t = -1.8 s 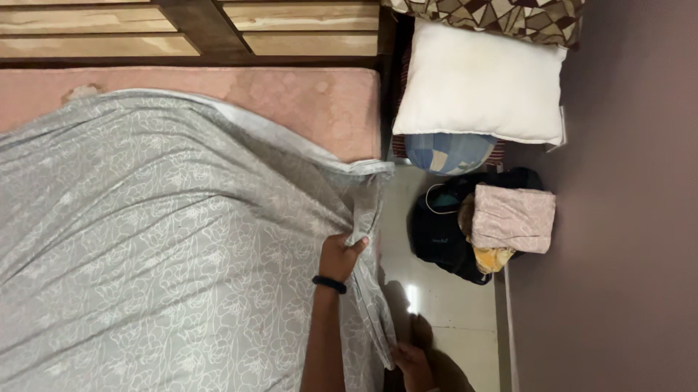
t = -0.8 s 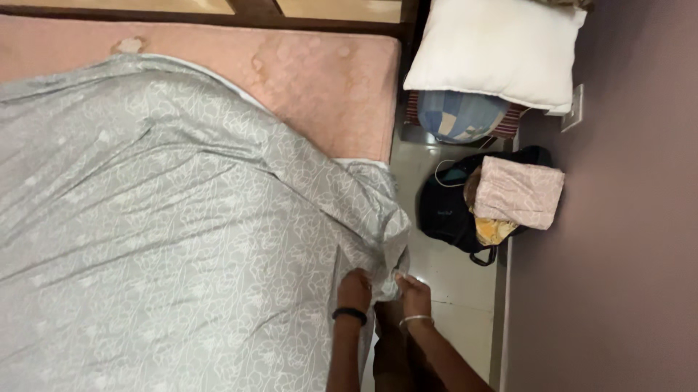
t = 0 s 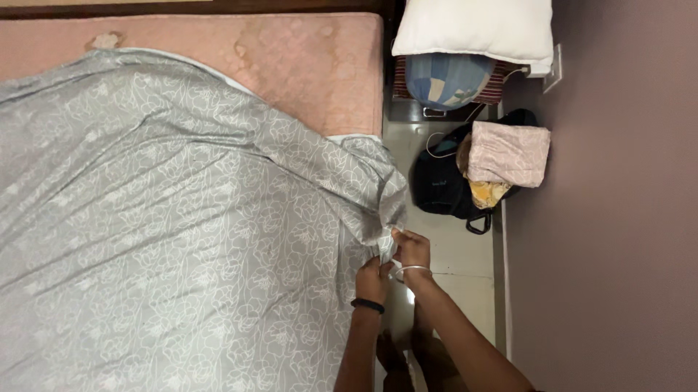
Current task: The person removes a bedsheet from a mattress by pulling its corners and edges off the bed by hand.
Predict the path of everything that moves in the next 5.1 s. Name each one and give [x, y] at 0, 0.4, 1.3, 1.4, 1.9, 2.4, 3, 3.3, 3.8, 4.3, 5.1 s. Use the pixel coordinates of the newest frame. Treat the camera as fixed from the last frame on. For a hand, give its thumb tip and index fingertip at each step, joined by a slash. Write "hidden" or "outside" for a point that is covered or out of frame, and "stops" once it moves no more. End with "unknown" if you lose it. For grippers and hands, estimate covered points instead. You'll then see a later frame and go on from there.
grey floral bedsheet: [180, 234] [187, 237] [182, 247] [180, 250] [167, 257] [166, 265] [164, 268] [159, 265] [164, 277] [171, 260] [148, 297]
left hand: [389, 263]/[385, 261] [390, 270]/[383, 278] [389, 272]/[381, 284] [387, 272]/[378, 285] [357, 279]/[342, 267] [349, 323]/[346, 315] [369, 332]/[364, 332] [364, 329]/[361, 327] [366, 339]/[366, 341] [364, 341]/[347, 319] outside/[320, 358]
right hand: [395, 230]/[390, 235] [403, 237]/[394, 239] [382, 306]/[385, 291] [379, 309]/[382, 294] [382, 316]/[382, 316] [386, 311]/[387, 322] [394, 300]/[390, 303] [388, 330]/[386, 319] [366, 369]/[374, 355] [375, 367]/[377, 376] [364, 360]/[362, 369]

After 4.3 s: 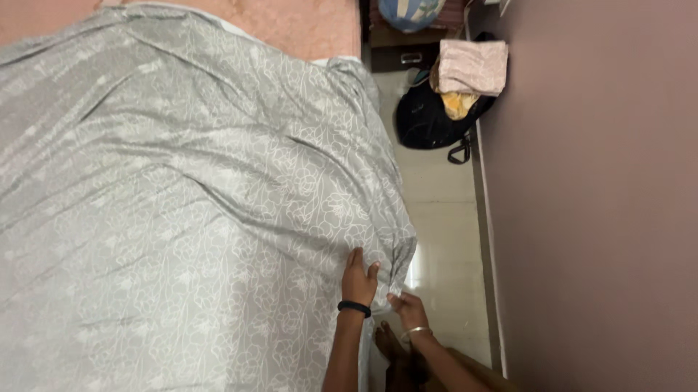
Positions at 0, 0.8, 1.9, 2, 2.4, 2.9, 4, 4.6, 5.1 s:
grey floral bedsheet: [188, 205] [174, 224] [197, 228] [196, 230] [201, 235] [186, 231] [185, 216] [175, 215] [175, 212]
left hand: [377, 263]/[359, 249] [369, 315]/[338, 285] [399, 325]/[397, 322] [405, 324]/[400, 325] [419, 305]/[410, 289] [386, 354]/[380, 335] [401, 336]/[395, 338] [391, 322]/[387, 323] [388, 323]/[387, 328]
right hand: [387, 294]/[389, 304] [380, 274]/[379, 285] [391, 354]/[390, 334] [392, 364]/[391, 344] [400, 371]/[409, 381] [405, 348]/[402, 352] [400, 297]/[398, 306] [398, 351]/[394, 332] [391, 347]/[388, 336]

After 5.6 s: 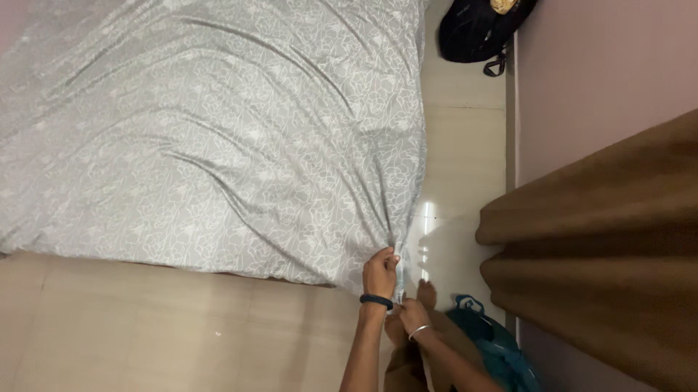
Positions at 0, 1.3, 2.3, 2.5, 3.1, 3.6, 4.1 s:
grey floral bedsheet: [224, 120] [214, 137] [196, 125] [154, 118] stops
left hand: [396, 256]/[391, 249] [397, 301]/[384, 273] [390, 286]/[379, 259] [371, 277]/[360, 250] [350, 278]/[339, 250] [346, 289]/[337, 259] [352, 292]/[342, 262]
right hand: [391, 302]/[398, 305] [412, 271]/[417, 267] [400, 267]/[406, 254] [380, 261]/[388, 245] [360, 274]/[371, 258] [353, 284]/[363, 267] [358, 284]/[369, 266]

